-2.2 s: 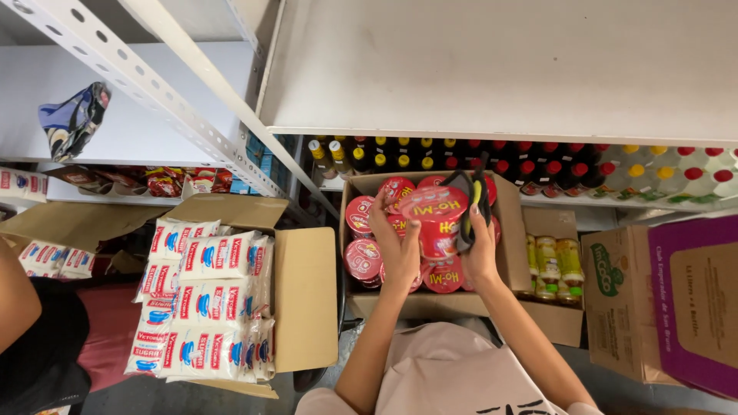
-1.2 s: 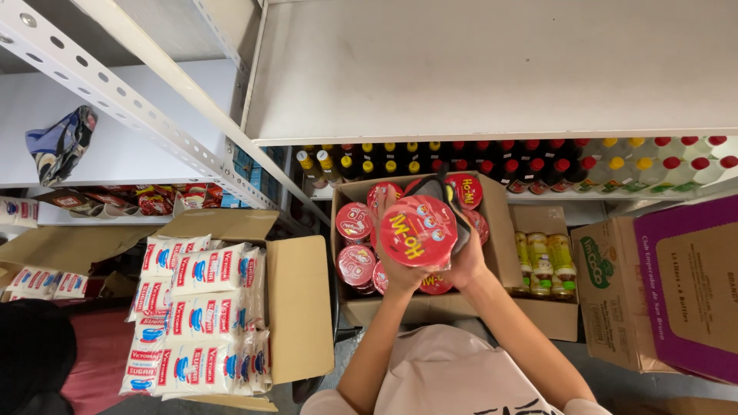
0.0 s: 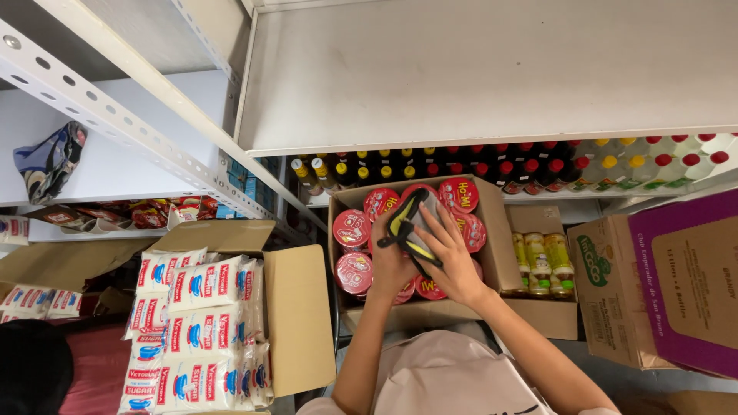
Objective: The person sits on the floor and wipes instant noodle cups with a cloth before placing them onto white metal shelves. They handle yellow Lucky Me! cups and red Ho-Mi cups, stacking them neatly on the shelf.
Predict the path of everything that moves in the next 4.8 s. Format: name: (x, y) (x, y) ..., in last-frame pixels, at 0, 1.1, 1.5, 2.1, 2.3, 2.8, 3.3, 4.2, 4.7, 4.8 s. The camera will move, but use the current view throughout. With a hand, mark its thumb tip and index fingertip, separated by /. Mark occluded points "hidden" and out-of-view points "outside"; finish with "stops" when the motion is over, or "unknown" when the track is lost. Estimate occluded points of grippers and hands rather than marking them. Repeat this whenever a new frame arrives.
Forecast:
pink-red Ho-Mi noodle cup: (399, 228) (408, 227) (434, 212) (498, 169) (551, 135) outside outside outside outside outside
gray and yellow cloth: (413, 227) (451, 225) (453, 237) (453, 237) (453, 237) hidden hidden hidden hidden hidden
left hand: (425, 245)/(403, 212) (389, 223)/(393, 217) (424, 217)/(419, 192) (493, 180)/(479, 141) (538, 147)/(520, 100) outside outside outside outside outside
right hand: (421, 258)/(417, 226) (408, 261)/(430, 200) (453, 228)/(462, 176) (527, 184)/(539, 132) (582, 155)/(601, 90) outside outside outside outside outside

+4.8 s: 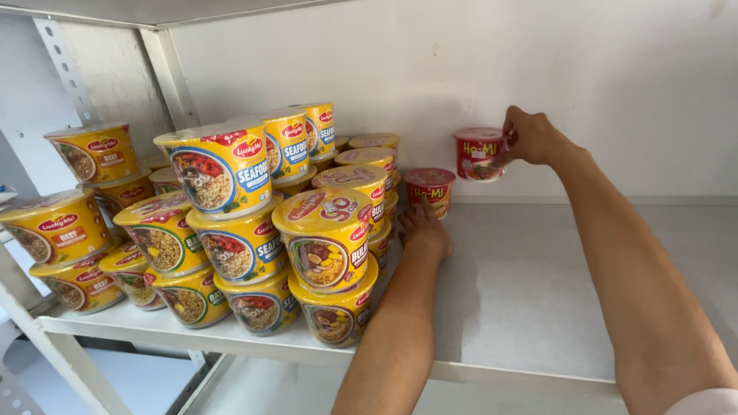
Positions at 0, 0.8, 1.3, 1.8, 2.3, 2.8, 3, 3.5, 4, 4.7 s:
pink-red Ho-Mi noodle cup: (481, 153) (479, 190) (477, 193) (479, 192) (484, 183) (450, 135) (442, 136) (413, 181) (419, 197) (421, 190)
red Ho-Mi noodle cup: (429, 191) (421, 189) (422, 192) (424, 192) (428, 187) (435, 191) (450, 186) (504, 197) (504, 191) (484, 188)
left hand: (443, 237)/(421, 192) (441, 237)/(421, 182) (434, 234)/(425, 179) (432, 229)/(416, 177) (454, 215)/(415, 180) (446, 222)/(426, 171) (458, 216)/(429, 173) (502, 223)/(468, 203) (455, 236)/(429, 209) (449, 237)/(439, 194)
right hand: (493, 163)/(510, 132) (500, 198)/(511, 178) (477, 205)/(469, 162) (480, 207)/(468, 160) (475, 187)/(466, 153) (454, 161)/(441, 118) (447, 158)/(432, 120) (419, 185)/(402, 160) (420, 200)/(427, 182) (487, 213)/(468, 161)

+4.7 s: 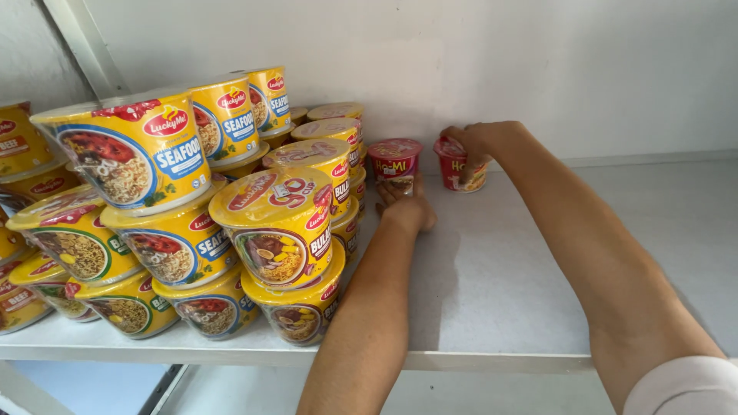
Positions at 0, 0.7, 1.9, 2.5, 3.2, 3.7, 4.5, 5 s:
pink-red Ho-Mi noodle cup: (394, 165) (397, 170) (427, 213) hidden hidden hidden hidden hidden
red Ho-Mi noodle cup: (461, 164) (453, 172) (502, 214) hidden hidden hidden hidden hidden
left hand: (423, 216)/(414, 170) (426, 222)/(413, 175) outside outside outside outside outside outside
right hand: (464, 191)/(445, 133) (460, 190)/(441, 158) outside outside outside outside outside outside

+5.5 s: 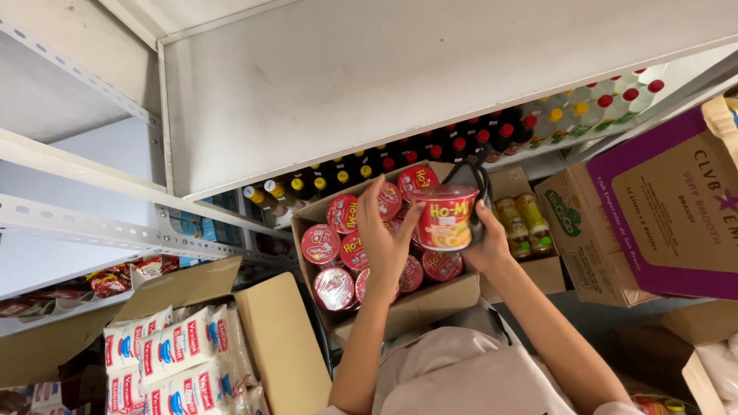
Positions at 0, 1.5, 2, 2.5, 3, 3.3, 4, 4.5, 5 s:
gray and yellow cloth: (475, 196) (452, 235) (401, 225) (427, 234) (411, 211) (424, 211) (465, 210) (510, 209) hidden
red Ho-Mi noodle cup: (445, 218) (404, 220) (395, 232) (385, 217) (379, 222) (387, 217) (466, 149) (551, 28) outside
left hand: (427, 211)/(388, 179) (437, 240)/(388, 207) (416, 242)/(385, 210) (405, 231)/(364, 200) (378, 235)/(373, 229) (354, 231)/(376, 216) (481, 170)/(446, 142) (606, 41)/outside outside
right hand: (482, 203)/(458, 198) (463, 217)/(441, 216) (403, 251)/(395, 203) (439, 255)/(424, 222) (414, 220)/(419, 185) (405, 234)/(406, 190) (512, 164)/(521, 98) (660, 32)/outside outside

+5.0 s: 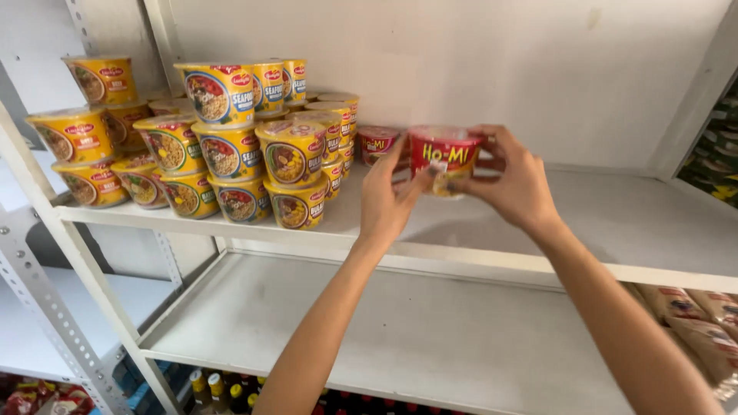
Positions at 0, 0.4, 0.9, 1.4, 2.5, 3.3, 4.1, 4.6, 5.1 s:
red Ho-Mi noodle cup: (444, 160) (439, 105) (426, 127) (424, 132) (425, 134) (424, 133) (433, 110) hidden hidden
left hand: (428, 171)/(407, 137) (424, 116)/(412, 89) (415, 150)/(403, 113) (409, 180)/(406, 148) (404, 188)/(405, 154) (403, 181)/(402, 150) (423, 184)/(423, 182) (362, 318)/(367, 311) outside
right hand: (452, 181)/(474, 133) (447, 122)/(460, 80) (434, 123)/(445, 114) (428, 140)/(444, 120) (433, 139)/(445, 124) (431, 152)/(455, 102) (449, 214)/(450, 190) (403, 342)/(391, 321) outside

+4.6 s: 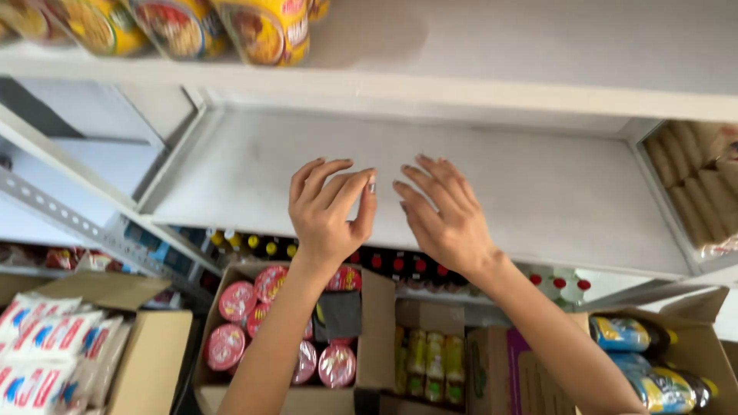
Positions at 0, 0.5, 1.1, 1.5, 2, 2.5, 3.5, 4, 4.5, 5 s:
gray and yellow cloth: (338, 316) (319, 329) (327, 320) (340, 305) (341, 326) (357, 353) (368, 336) (302, 307) (343, 313) (308, 335)
red Ho-Mi noodle cup: hidden (307, 298) (307, 298) (305, 288) (280, 315) (272, 305) (193, 322) stops
red Ho-Mi noodle cup: hidden hidden hidden (346, 336) (346, 336) (346, 336) (338, 327) (316, 331) (338, 329) (312, 316)
left hand: (363, 183)/(369, 175) (280, 330)/(279, 328) (295, 319)/(302, 285) (308, 307)/(309, 283) (290, 325)/(288, 299) (297, 329)/(298, 306) (304, 321)/(313, 306) (272, 331)/(283, 316) (268, 314)/(269, 294) (254, 355)/(265, 305)
right hand: (408, 205)/(397, 185) (336, 330)/(327, 309) (318, 352)/(307, 314) (344, 310)/(351, 312) (362, 323)/(355, 314) (380, 345)/(376, 340) (375, 347)/(374, 361) (295, 324)/(313, 286) (340, 324)/(350, 311) (269, 355)/(332, 314)

